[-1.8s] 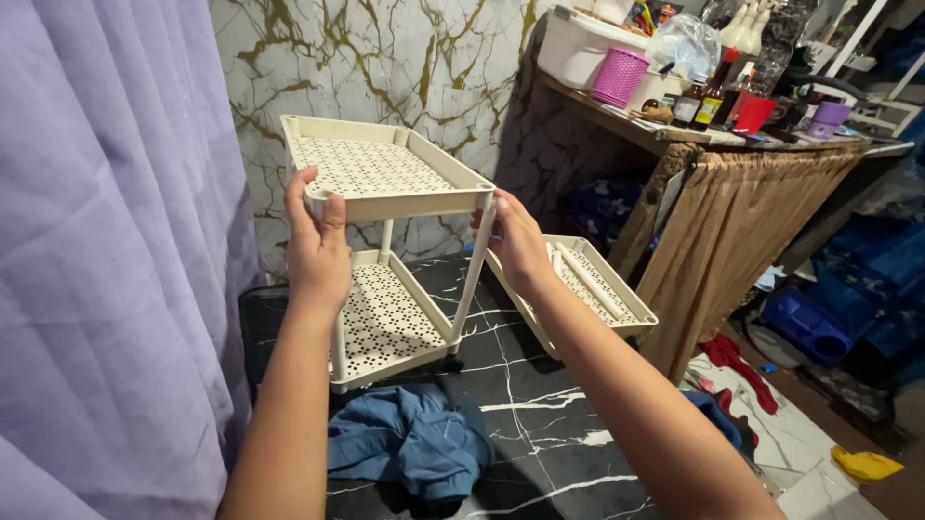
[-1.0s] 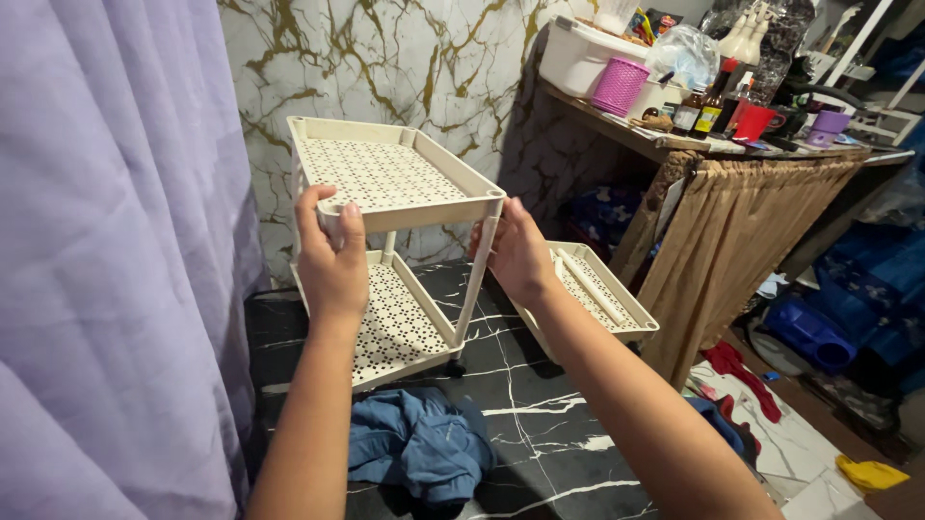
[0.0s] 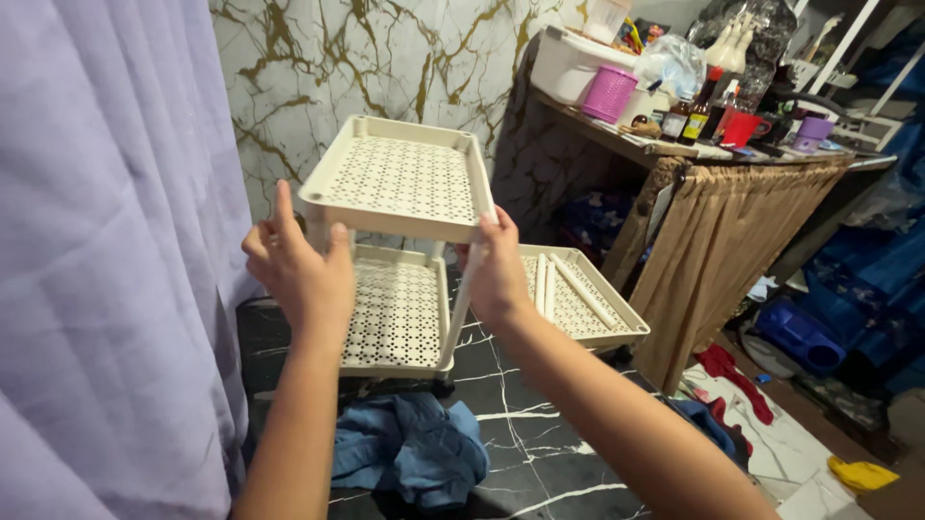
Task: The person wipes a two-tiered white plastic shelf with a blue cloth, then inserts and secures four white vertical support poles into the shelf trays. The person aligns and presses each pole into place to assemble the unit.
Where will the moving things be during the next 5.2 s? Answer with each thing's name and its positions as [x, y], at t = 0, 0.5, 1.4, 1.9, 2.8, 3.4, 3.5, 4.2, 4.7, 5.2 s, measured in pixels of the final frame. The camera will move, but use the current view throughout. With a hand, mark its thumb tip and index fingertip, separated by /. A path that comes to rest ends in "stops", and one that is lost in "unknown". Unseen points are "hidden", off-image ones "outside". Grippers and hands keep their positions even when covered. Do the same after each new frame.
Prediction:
two-tiered white plastic shelf: [396, 248] [375, 254] [410, 257] stops
left hand: [339, 231]/[279, 189] [369, 225]/[330, 190] [314, 194]/[308, 166] [321, 210]/[299, 212] [327, 212]/[331, 246] [302, 210]/[335, 238] [302, 208]/[336, 237] [322, 198]/[337, 215] [334, 199]/[343, 214] [324, 201]/[342, 225]
right hand: [488, 216]/[483, 202] [386, 275]/[385, 232] [555, 199]/[534, 222] [555, 199]/[540, 213] [440, 240]/[445, 191] [450, 224]/[458, 212] [453, 225]/[459, 214] [465, 224]/[467, 216] [464, 222]/[466, 215] [465, 228]/[462, 221]

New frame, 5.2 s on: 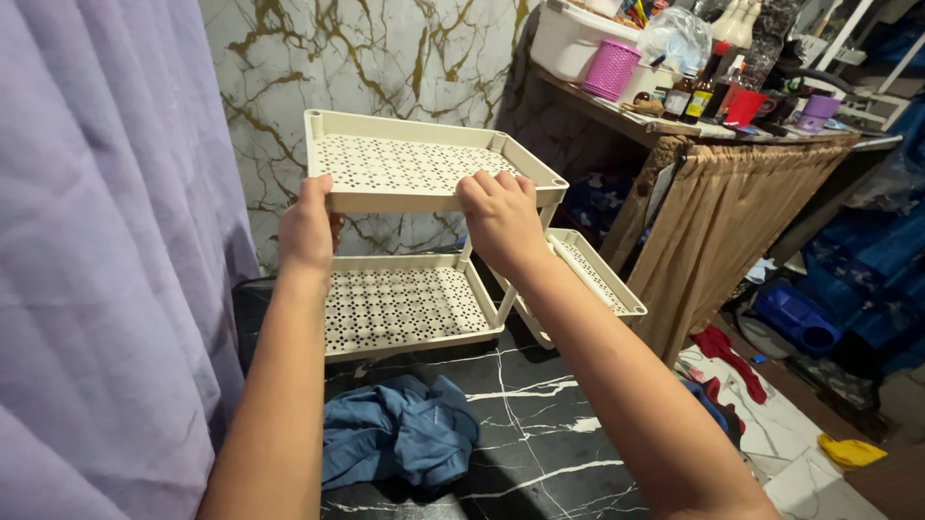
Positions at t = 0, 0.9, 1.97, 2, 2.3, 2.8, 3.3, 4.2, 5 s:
two-tiered white plastic shelf: [415, 234] [395, 228] [404, 222] [404, 224] [408, 226] [411, 233] [412, 227] [416, 224] [408, 228]
left hand: [320, 176]/[340, 201] [431, 215]/[439, 227] [340, 206]/[367, 211] [340, 205]/[366, 210] [360, 206]/[369, 205] [356, 203]/[380, 221] [369, 210]/[376, 190] [367, 206]/[389, 214] [329, 200]/[354, 209]
right hand: [468, 204]/[464, 198] [441, 200]/[440, 167] [488, 215]/[489, 188] [485, 220]/[487, 188] [469, 215]/[480, 193] [462, 213]/[475, 204] [464, 206]/[496, 196] [476, 210]/[497, 199] [399, 427]/[385, 399]

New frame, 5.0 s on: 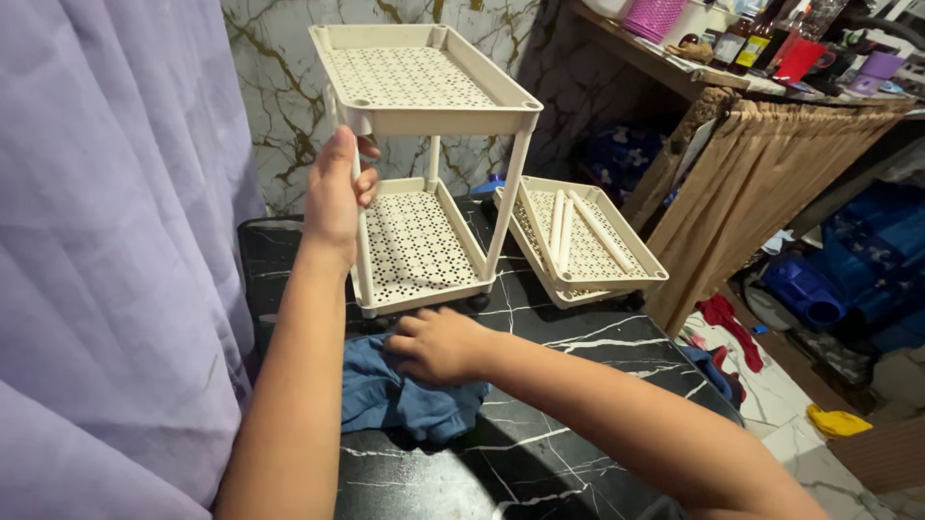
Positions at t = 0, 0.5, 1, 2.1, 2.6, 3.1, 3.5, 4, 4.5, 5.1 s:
two-tiered white plastic shelf: [422, 170] [449, 166] [442, 167] [460, 176] [466, 177] [467, 177] [465, 179] [463, 177] stops
blue cloth: [412, 390] [428, 371] [514, 213] [465, 266] [461, 263] [460, 268] [454, 276] [460, 271] [482, 277] [506, 279]
left hand: [338, 131]/[365, 146] [396, 144]/[419, 174] [397, 145]/[413, 186] [405, 150]/[409, 151] [417, 153]/[428, 161] [401, 150]/[431, 170] [414, 136]/[437, 176] [426, 139]/[448, 175] [426, 138]/[440, 186] [426, 137]/[442, 190]
right hand: [401, 375]/[388, 347] [411, 326]/[402, 315] [576, 84]/[603, 41] [429, 160]/[433, 133] [424, 134]/[430, 116] [426, 153]/[424, 135] [421, 139]/[423, 118] [443, 142]/[440, 134] [487, 143]/[484, 136] [533, 143]/[528, 140]

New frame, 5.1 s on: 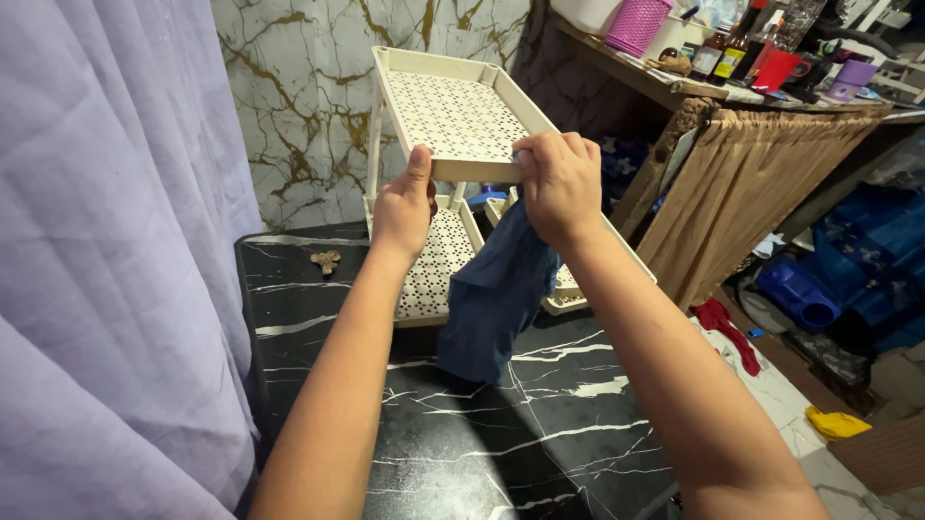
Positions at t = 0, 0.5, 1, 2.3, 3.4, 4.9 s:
blue cloth: [499, 286] [492, 288] [461, 280] [486, 283] [493, 279] [449, 245]
left hand: [418, 150]/[436, 200] [409, 146]/[432, 188] [412, 147]/[431, 176] [418, 149]/[437, 197] [413, 150]/[434, 193] [406, 148]/[426, 168]
right hand: [523, 153]/[518, 149] [511, 147]/[512, 144] [422, 149]/[425, 143] [483, 147]/[486, 151] [499, 142]/[500, 146] [434, 132]/[440, 97]

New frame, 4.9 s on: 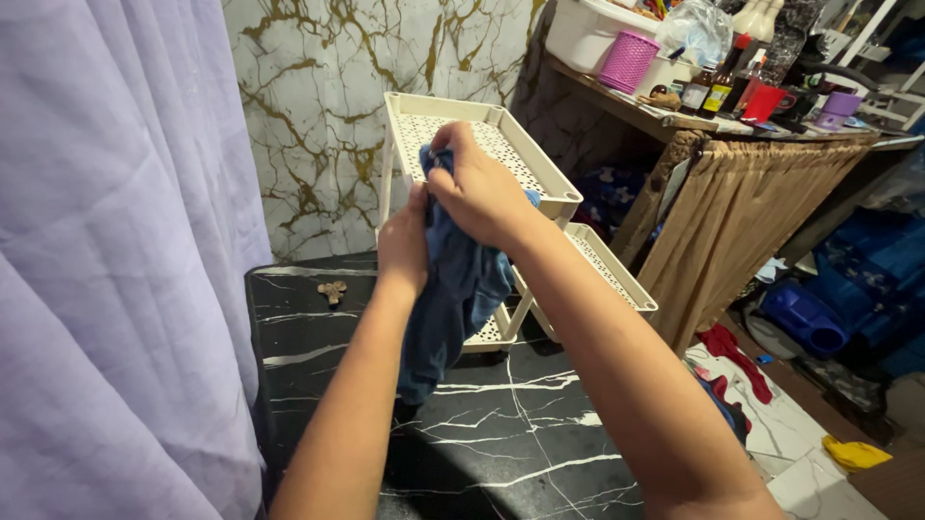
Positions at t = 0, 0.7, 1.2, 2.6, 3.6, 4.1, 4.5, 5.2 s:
two-tiered white plastic shelf: [462, 220] [460, 217] [458, 218] [457, 213] [444, 210] [439, 210] [438, 214] [446, 214]
blue cloth: [455, 277] [460, 284] [465, 286] [466, 270] [474, 275] [489, 274] [459, 279] [479, 286]
left hand: [413, 186]/[432, 204] [422, 185]/[445, 200] [430, 192]/[437, 198] [434, 193]/[446, 205] [432, 186]/[449, 199] [429, 184]/[449, 206] [409, 180]/[437, 196] [435, 188]/[448, 221]
right hand: [440, 172]/[445, 140] [434, 184]/[422, 175] [447, 175]/[436, 176] [459, 161]/[470, 158] [502, 212]/[502, 169] [519, 200]/[528, 164] [433, 204]/[418, 167] [470, 204]/[470, 173]

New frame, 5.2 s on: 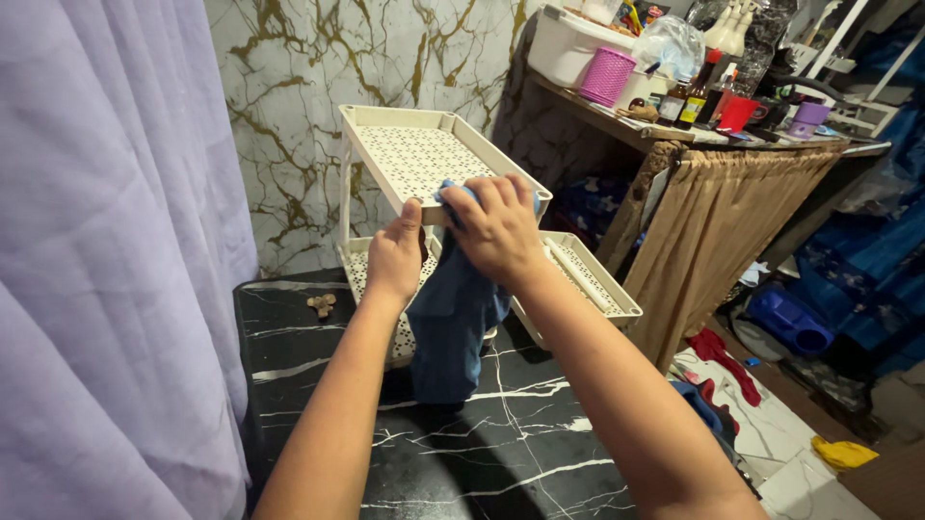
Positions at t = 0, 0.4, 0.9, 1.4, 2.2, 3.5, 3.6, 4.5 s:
two-tiered white plastic shelf: [425, 230] [422, 227] [422, 225] [411, 227] [381, 235] [392, 235] stops
blue cloth: [458, 299] [478, 298] [465, 288] [460, 301] [524, 271] [524, 325] [519, 323] [406, 322]
left hand: [413, 205]/[428, 236] [409, 202]/[425, 240] [406, 198]/[421, 224] [413, 210]/[426, 221] [434, 230]/[435, 225] [285, 211]/[305, 231] [289, 209]/[306, 229] [326, 211]/[350, 239]
right hand: [447, 219]/[446, 190] [494, 214]/[493, 186] [441, 222]/[440, 184] [455, 230]/[459, 194] [563, 161]/[542, 172] [502, 221]/[509, 201] [501, 209]/[507, 195] [349, 225]/[343, 205]

